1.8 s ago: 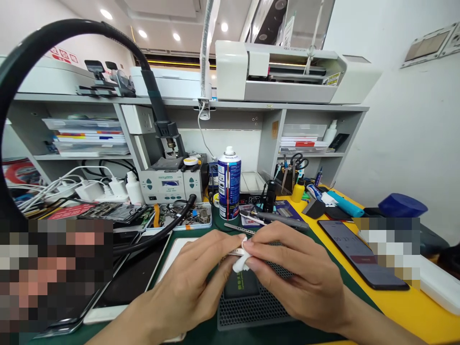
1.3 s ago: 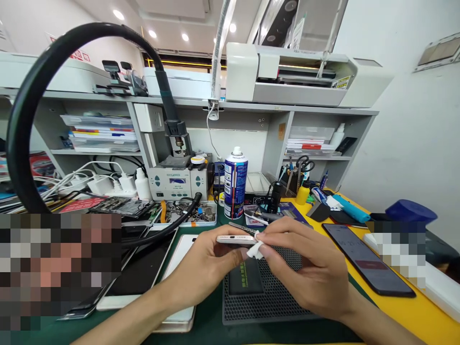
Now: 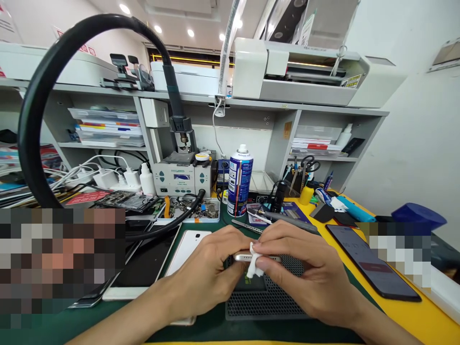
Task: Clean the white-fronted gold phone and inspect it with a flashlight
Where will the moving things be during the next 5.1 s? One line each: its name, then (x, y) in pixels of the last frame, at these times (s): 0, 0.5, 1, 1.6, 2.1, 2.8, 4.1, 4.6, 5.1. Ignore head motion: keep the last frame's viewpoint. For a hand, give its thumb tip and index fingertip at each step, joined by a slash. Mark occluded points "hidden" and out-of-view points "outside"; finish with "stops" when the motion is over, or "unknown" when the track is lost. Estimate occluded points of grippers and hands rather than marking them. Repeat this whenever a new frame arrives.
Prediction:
white-fronted gold phone: (252, 258) (242, 260) (244, 265) (270, 263) (247, 244) (248, 243) (251, 244) (250, 255) (251, 256)
small white cleaning wipe: (254, 263) (244, 267) (253, 263) (255, 265) (267, 246) (269, 245) (279, 244) (277, 250) (278, 251)
left hand: (246, 258)/(259, 267) (243, 263)/(254, 277) (242, 268)/(264, 276) (252, 265)/(267, 274) (250, 249)/(261, 245) (252, 250)/(264, 239) (251, 251)/(262, 243) (254, 262)/(264, 253) (255, 265)/(268, 257)
right hand: (263, 263)/(254, 256) (255, 266)/(249, 264) (248, 265)/(253, 268) (257, 268)/(259, 269) (270, 241)/(273, 242) (271, 239)/(272, 244) (276, 252)/(272, 246) (276, 259)/(267, 252) (279, 261)/(267, 255)

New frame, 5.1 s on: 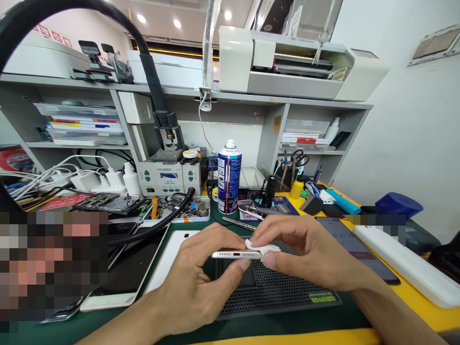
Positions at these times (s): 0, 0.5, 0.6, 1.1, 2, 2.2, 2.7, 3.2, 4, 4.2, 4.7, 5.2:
white-fronted gold phone: (236, 255) (237, 255) (237, 255) (236, 254) (239, 237) (241, 237) (242, 244) (242, 251) (247, 235) (251, 230) (252, 226) (246, 236)
small white cleaning wipe: (264, 248) (260, 248) (260, 248) (256, 250) (256, 233) (257, 231) (257, 239) (248, 251) (266, 232) (278, 231) (287, 221) (269, 231)
left hand: (242, 263)/(254, 254) (242, 263)/(253, 255) (242, 263)/(253, 255) (241, 262)/(248, 255) (231, 247)/(248, 238) (230, 246)/(252, 236) (237, 255)/(260, 236) (242, 261)/(256, 227) (233, 241)/(243, 243) (227, 236)/(237, 230) (222, 235)/(232, 227) (226, 242)/(239, 234)
right hand: (264, 258)/(253, 253) (263, 254)/(251, 254) (263, 254)/(250, 254) (260, 255)/(248, 254) (256, 233)/(252, 241) (258, 233)/(256, 240) (254, 244)/(250, 248) (246, 253)/(241, 252) (265, 238)/(255, 234) (273, 235)/(264, 229) (290, 224)/(281, 220) (273, 238)/(262, 231)

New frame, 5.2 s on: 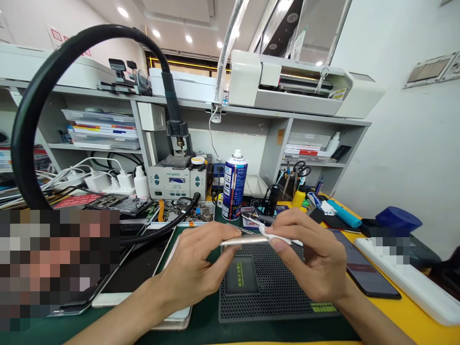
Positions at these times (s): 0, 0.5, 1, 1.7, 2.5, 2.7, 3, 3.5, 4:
white-fronted gold phone: (252, 241) (243, 247) (239, 246) (238, 252) (247, 247) (248, 249) (245, 251) (249, 273) (249, 276)
small white cleaning wipe: (274, 237) (262, 243) (256, 245) (261, 246) (266, 234) (268, 233) (272, 231) (271, 232) (265, 240)
left hand: (233, 246)/(246, 238) (234, 253)/(248, 245) (236, 254)/(245, 230) (243, 261)/(245, 227) (257, 246)/(259, 244) (253, 250)/(251, 248) (247, 250)/(254, 227) (242, 252)/(258, 238) (244, 253)/(254, 268)
right hand: (278, 244)/(268, 236) (266, 249)/(255, 242) (260, 253)/(250, 247) (263, 253)/(251, 245) (264, 241)/(254, 234) (265, 239)/(256, 233) (269, 236)/(259, 231) (269, 236)/(263, 236) (265, 246)/(257, 241)

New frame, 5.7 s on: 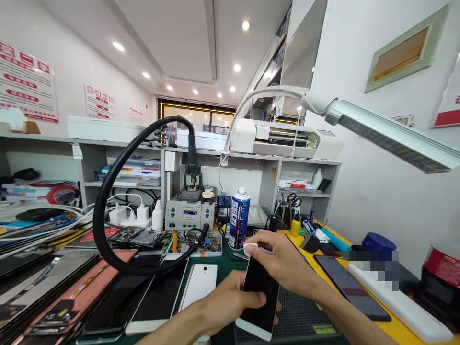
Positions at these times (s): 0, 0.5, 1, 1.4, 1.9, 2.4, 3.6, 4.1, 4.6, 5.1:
white-fronted gold phone: (259, 293) (245, 276) (250, 275) (248, 283) (251, 286) (230, 248) (228, 246) (229, 246) stops
small white cleaning wipe: (250, 247) (246, 232) (251, 234) (250, 237) (250, 232) (250, 234) (247, 239) (248, 240) (249, 242) (253, 241)
left hand: (271, 298)/(272, 296) (239, 243)/(263, 286) (241, 243)/(269, 293) (241, 247)/(267, 289) (258, 267)/(265, 302) (231, 232)/(245, 245) (232, 231)/(241, 246) (231, 231)/(242, 247) (229, 230)/(245, 248) (224, 226)/(248, 244)
right hand: (248, 245)/(244, 249) (243, 230)/(239, 233) (252, 225)/(251, 244) (256, 227)/(248, 240) (254, 225)/(247, 237) (251, 228)/(245, 236) (254, 241)/(251, 215) (250, 248)/(249, 214) (256, 235)/(250, 218) (249, 233)/(247, 242)

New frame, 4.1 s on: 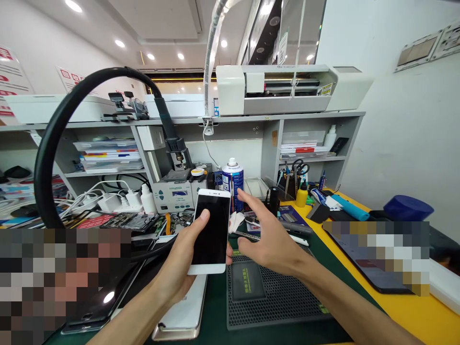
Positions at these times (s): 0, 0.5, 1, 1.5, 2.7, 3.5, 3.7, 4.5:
white-fronted gold phone: (211, 231) (211, 231) (211, 234) (213, 234) (215, 233) (221, 234) (220, 237) (227, 239)
small white cleaning wipe: (236, 221) (238, 222) (241, 222) (231, 228) (229, 253) (216, 249) (224, 249) (218, 244)
left hand: (212, 213)/(229, 229) (208, 212)/(231, 230) (200, 209)/(234, 226) (202, 213)/(230, 218) (203, 216)/(231, 221) (208, 218)/(233, 214) (208, 219)/(236, 221) (214, 224)/(240, 223)
right hand: (238, 230)/(238, 190) (245, 215)/(240, 194) (235, 214)/(235, 224) (222, 227)/(232, 224) (220, 265)/(226, 263) (207, 254)/(218, 243) (215, 253)/(226, 254) (209, 249)/(220, 241)

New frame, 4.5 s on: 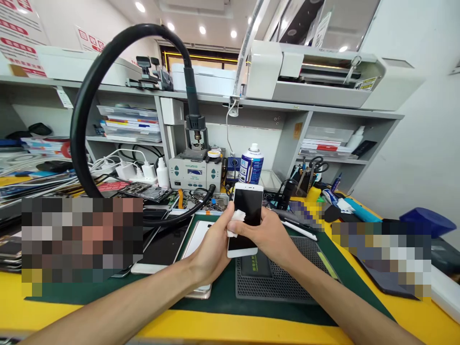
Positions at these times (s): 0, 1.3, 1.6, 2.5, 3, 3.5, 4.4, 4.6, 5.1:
white-fronted gold phone: (245, 219) (247, 226) (244, 224) (246, 229) (244, 224) (247, 228) (249, 233) (248, 232) (249, 240)
small white cleaning wipe: (236, 222) (241, 216) (247, 215) (244, 212) (261, 210) (255, 210) (272, 213) (272, 213) (253, 209)
left hand: (235, 203)/(258, 206) (237, 204)/(262, 213) (233, 200)/(262, 217) (235, 204)/(261, 225) (230, 197)/(262, 221) (233, 200)/(265, 229) (236, 202)/(267, 230) (236, 202)/(266, 229) (240, 209)/(266, 253)
right hand: (229, 224)/(237, 220) (235, 218)/(244, 227) (242, 213)/(254, 233) (239, 212)/(248, 227) (254, 208)/(257, 229) (250, 209)/(253, 224) (268, 212)/(265, 233) (270, 216)/(266, 225) (249, 210)/(272, 213)

